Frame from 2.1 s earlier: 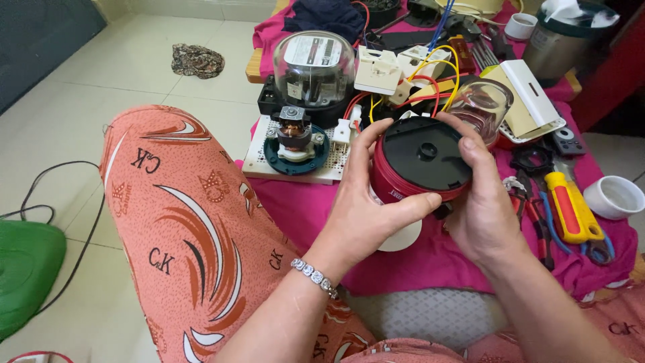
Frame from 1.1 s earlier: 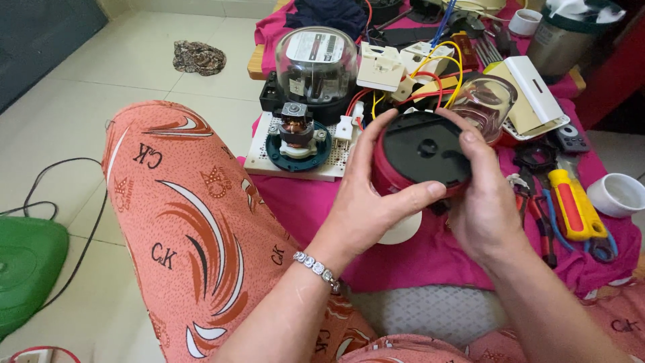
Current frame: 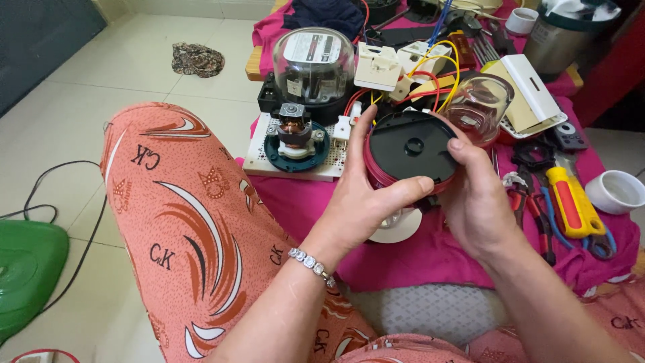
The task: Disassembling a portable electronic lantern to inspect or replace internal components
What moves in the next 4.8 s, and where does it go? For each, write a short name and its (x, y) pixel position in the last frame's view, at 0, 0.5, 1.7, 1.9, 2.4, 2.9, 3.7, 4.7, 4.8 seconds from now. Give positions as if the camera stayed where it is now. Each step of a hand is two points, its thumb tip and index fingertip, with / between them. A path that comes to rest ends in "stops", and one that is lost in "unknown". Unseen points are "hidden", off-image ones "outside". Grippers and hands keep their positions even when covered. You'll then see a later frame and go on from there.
red portable lantern: (406, 171) (413, 166) (421, 135) (420, 136) (417, 137) (414, 136) (404, 149) (416, 178) (411, 178)
round black base cover: (413, 147) (424, 156) (443, 176) (440, 177) (439, 179) (435, 176) (447, 163) (436, 145) (424, 152)
left hand: (421, 187)/(372, 110) (427, 206)/(393, 106) (416, 177)/(422, 123) (414, 173)/(421, 126) (412, 173)/(419, 130) (410, 170)/(413, 128) (357, 147)/(391, 177) (363, 149)/(442, 150) (354, 160)/(430, 158)
right hand: (457, 144)/(422, 116) (453, 171)/(436, 132) (461, 178)/(464, 106) (457, 181)/(461, 107) (462, 175)/(458, 110) (459, 166)/(456, 112) (477, 148)/(432, 140) (455, 159)/(451, 134) (431, 165)/(431, 141)

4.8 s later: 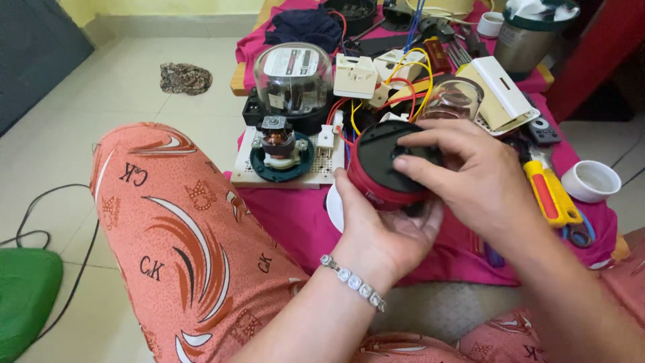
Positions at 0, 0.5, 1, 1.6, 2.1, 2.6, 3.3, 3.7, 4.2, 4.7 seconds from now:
round black base cover: (399, 155) (363, 157) (451, 186) (425, 209) stops
black battery with yellow pad: hidden hidden (399, 164) (409, 167) (404, 166) (428, 123) (468, 128) (461, 137) (453, 136) (455, 137)
left hand: (335, 166)/(408, 161) (331, 167)/(409, 173) (332, 170)/(411, 180) (345, 166)/(421, 186) (341, 165)/(415, 184) stops
right hand: (406, 168)/(405, 145) (396, 157)/(404, 139) (463, 174)/(480, 176) (424, 180)/(408, 147) (416, 185)/(395, 133) (453, 118)/(434, 89) (498, 107)/(457, 97) (480, 105)/(455, 105) (487, 144)/(460, 127) (480, 164)/(458, 115)

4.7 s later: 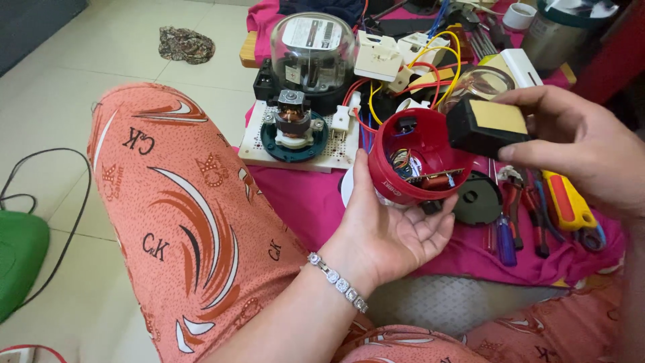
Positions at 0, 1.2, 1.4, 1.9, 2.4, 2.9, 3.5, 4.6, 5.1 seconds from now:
black battery with yellow pad: (488, 127) (427, 154) (427, 155) (421, 153) (424, 154) (421, 153) (418, 150) (432, 164) (432, 165)
left hand: (357, 149)/(437, 177) (364, 148)/(441, 176) (362, 147)/(438, 174) (360, 148)/(437, 176) (365, 149)/(440, 178) (357, 148)/(434, 175) (356, 148)/(435, 176) (364, 152)/(445, 181) (371, 151)/(445, 186)
right hand: (513, 158)/(493, 104) (454, 162)/(439, 136) (435, 166)/(422, 137) (424, 173)/(409, 134) (418, 174)/(403, 134) (419, 165)/(421, 131) (433, 161)/(419, 130) (451, 170)/(445, 150) (433, 179)/(424, 151)

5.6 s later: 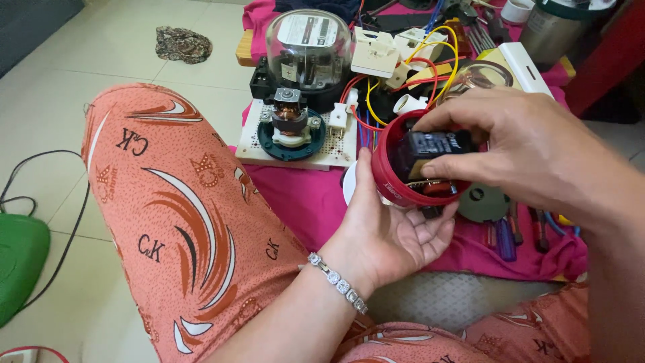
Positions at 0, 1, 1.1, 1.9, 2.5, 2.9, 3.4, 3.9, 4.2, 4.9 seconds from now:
red portable lantern: (411, 171) (412, 171) (412, 171) (411, 175) (415, 169) (420, 167) (419, 167) (418, 164) (417, 165) (421, 159)
black battery with yellow pad: (433, 153) (432, 159) (431, 157) (429, 161) (432, 148) (431, 150) (424, 152) (437, 135) (438, 132) (506, 102)
left hand: (361, 149)/(439, 179) (358, 152)/(439, 181) (362, 150)/(438, 179) (355, 151)/(437, 185) (432, 193)/(365, 108) (445, 212)/(394, 121) (442, 210)/(394, 122) (438, 204)/(394, 121) stops
right hand: (436, 175)/(429, 135) (458, 177)/(430, 146) (454, 170)/(430, 140) (443, 178)/(429, 143) (449, 160)/(431, 129) (445, 161)/(428, 130) (437, 166)/(422, 136) (457, 152)/(439, 115) (461, 145)/(443, 105) (551, 76)/(517, 65)

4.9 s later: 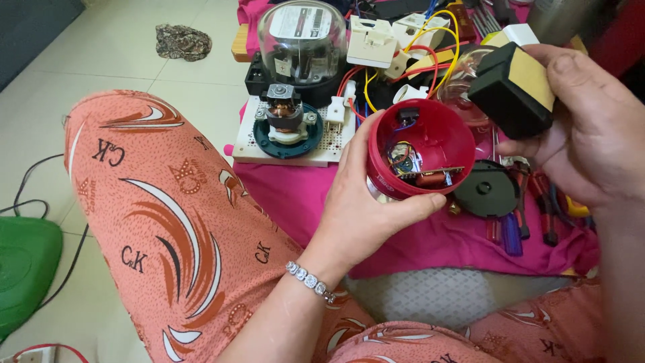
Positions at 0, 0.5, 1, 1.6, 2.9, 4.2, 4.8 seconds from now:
black battery with yellow pad: (511, 91) (507, 95) (511, 101) (507, 100) (429, 134) (422, 143) (424, 143)
left hand: (434, 205)/(386, 116) (434, 206)/(386, 117) (430, 195)/(373, 112) (430, 197)/(374, 114) (434, 200)/(378, 116) (440, 208)/(385, 116) (439, 205)/(385, 116)
right hand: (560, 61)/(523, 50) (555, 66)/(523, 59) (561, 71)/(539, 65) (557, 69)/(543, 62) (444, 161)/(433, 102) (421, 166)/(408, 130) (449, 162)/(415, 122)

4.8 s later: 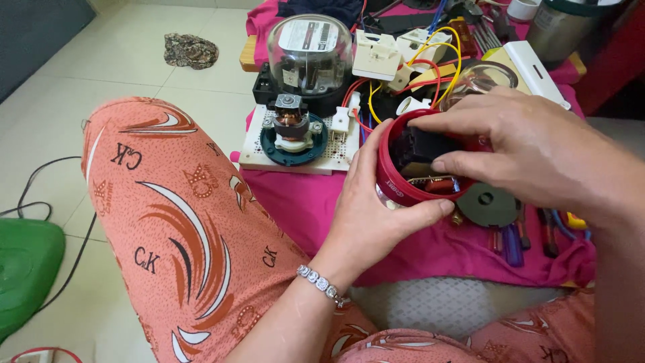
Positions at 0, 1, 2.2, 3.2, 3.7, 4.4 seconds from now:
black battery with yellow pad: (428, 151) (432, 149) (439, 162) (435, 153) stops
right hand: (452, 170)/(420, 131) (447, 165)/(420, 125) (474, 165)/(458, 142) (462, 162)/(437, 125) (466, 145)/(443, 128) (457, 144)/(439, 129)

